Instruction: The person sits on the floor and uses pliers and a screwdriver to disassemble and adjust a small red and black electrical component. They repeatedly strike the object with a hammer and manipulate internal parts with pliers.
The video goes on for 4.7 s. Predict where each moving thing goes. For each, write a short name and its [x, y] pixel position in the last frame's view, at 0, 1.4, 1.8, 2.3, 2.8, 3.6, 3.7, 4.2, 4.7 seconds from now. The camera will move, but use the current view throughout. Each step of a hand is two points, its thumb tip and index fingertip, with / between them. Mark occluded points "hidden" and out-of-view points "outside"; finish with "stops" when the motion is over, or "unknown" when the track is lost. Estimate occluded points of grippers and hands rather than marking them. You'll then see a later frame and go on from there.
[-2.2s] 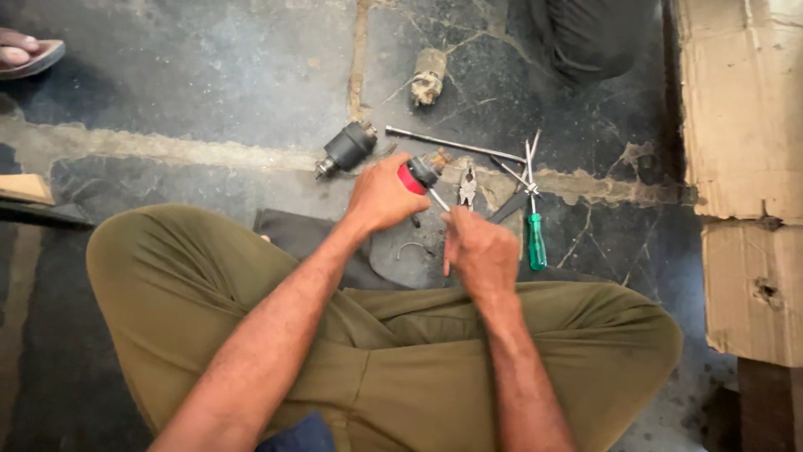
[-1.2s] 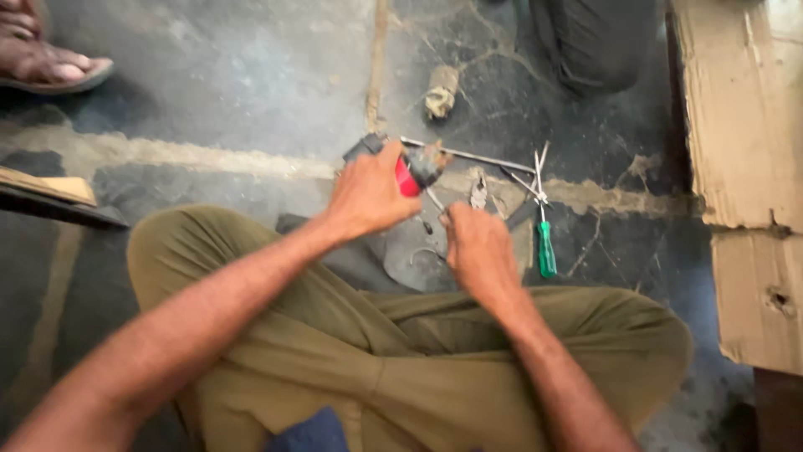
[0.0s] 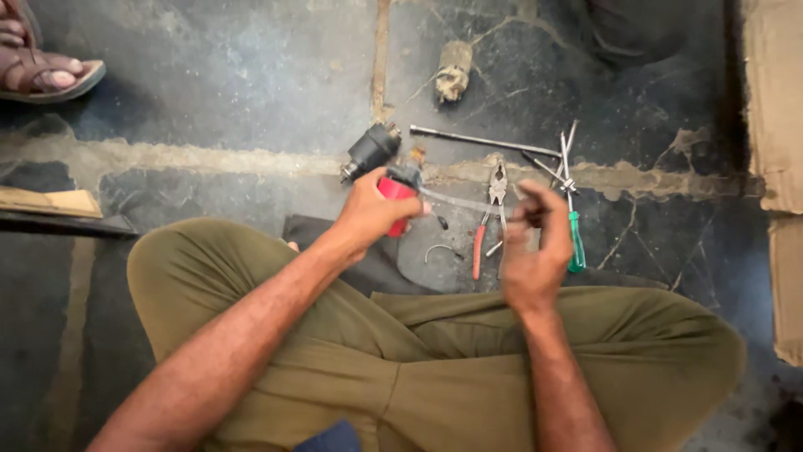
red and black solenoid: [398, 192] [408, 215] [405, 216] [405, 216] [405, 216] [411, 179] [421, 179] [452, 212] [451, 206]
red-handled pliers: [493, 212] [496, 205] [450, 227] [434, 236] [513, 186] [495, 205] [473, 195] stops
thin metal chisel: [462, 202] [412, 159] [427, 172] [410, 155] [427, 177] [457, 211] [457, 211] hidden hidden
left hand: [424, 204]/[413, 190] [423, 160]/[421, 153] [434, 169]/[434, 159] [412, 129]/[419, 125] [401, 132]/[408, 137] [418, 211]/[414, 164] [432, 210]/[423, 158] [463, 237]/[464, 186] [466, 237]/[460, 178]
right hand: [503, 219]/[518, 190] [482, 222]/[511, 209] [457, 224]/[449, 225] [437, 237]/[437, 246] [513, 192]/[528, 193] [481, 211]/[510, 182] [457, 226]/[488, 177] [457, 236]/[458, 185] [459, 236]/[462, 185]

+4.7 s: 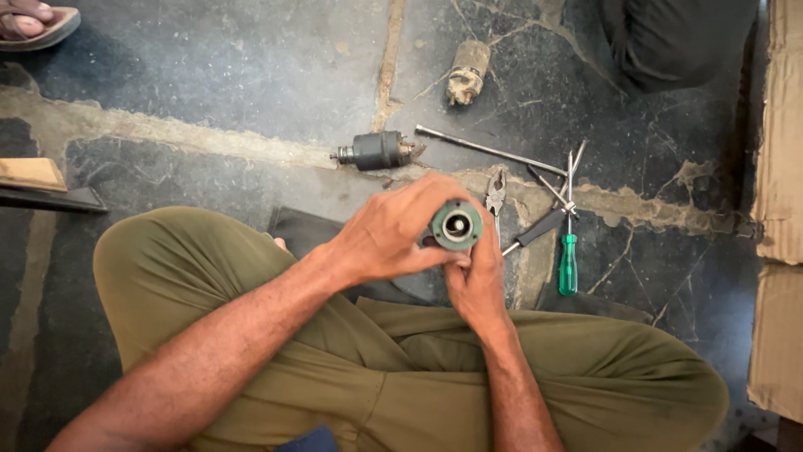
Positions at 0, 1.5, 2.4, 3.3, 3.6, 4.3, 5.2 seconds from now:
red and black solenoid: [454, 226] [432, 198] [432, 200] [407, 200] [404, 205] [410, 220] [415, 235]
thin metal chisel: hidden hidden hidden [451, 217] [451, 213] [483, 202] [447, 225]
left hand: [464, 258]/[466, 197] [448, 172]/[413, 184] [442, 172]/[419, 183] [418, 215]/[382, 190] [411, 225]/[397, 188] [413, 242]/[418, 190] [421, 236]/[429, 215]
right hand: [455, 250]/[465, 199] [480, 220]/[477, 194] [484, 224]/[484, 196] [456, 236]/[460, 223] [459, 232]/[469, 224] [457, 210]/[470, 197] [431, 231]/[434, 220]

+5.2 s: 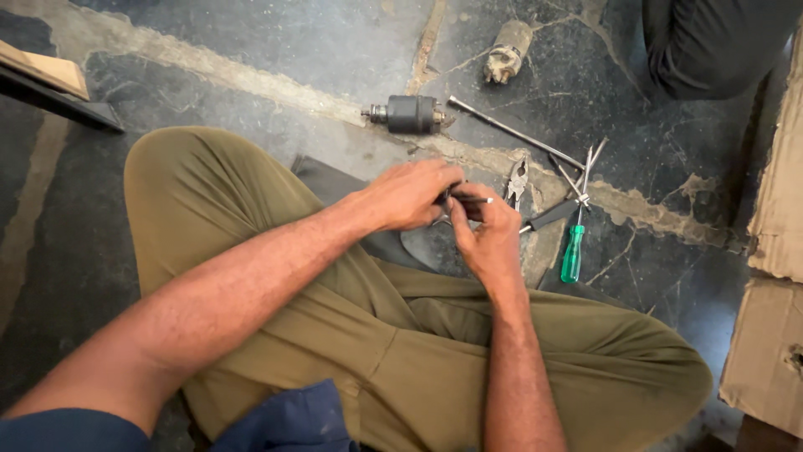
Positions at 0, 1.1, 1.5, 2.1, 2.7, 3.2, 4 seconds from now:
red and black solenoid: [439, 201] [443, 194] [444, 193] [448, 194] [449, 191] [449, 188] [438, 171]
red-handled pliers: [514, 193] [508, 207] [510, 213] [540, 203] [486, 218] [557, 202] [530, 169]
thin metal chisel: [468, 198] [448, 166] [454, 163] [460, 185] [462, 181] [464, 179] [449, 144]
left hand: [439, 206]/[450, 186] [448, 192]/[443, 181] [450, 189]/[449, 177] [448, 199]/[446, 188] [441, 199]/[443, 191] [446, 194]/[451, 183] [444, 166]/[438, 158]
right hand: [453, 201]/[458, 190] [478, 232]/[513, 212] [510, 203]/[502, 204] [505, 247]/[555, 175] [477, 255]/[495, 192] [513, 235]/[563, 177] [496, 219]/[542, 163]

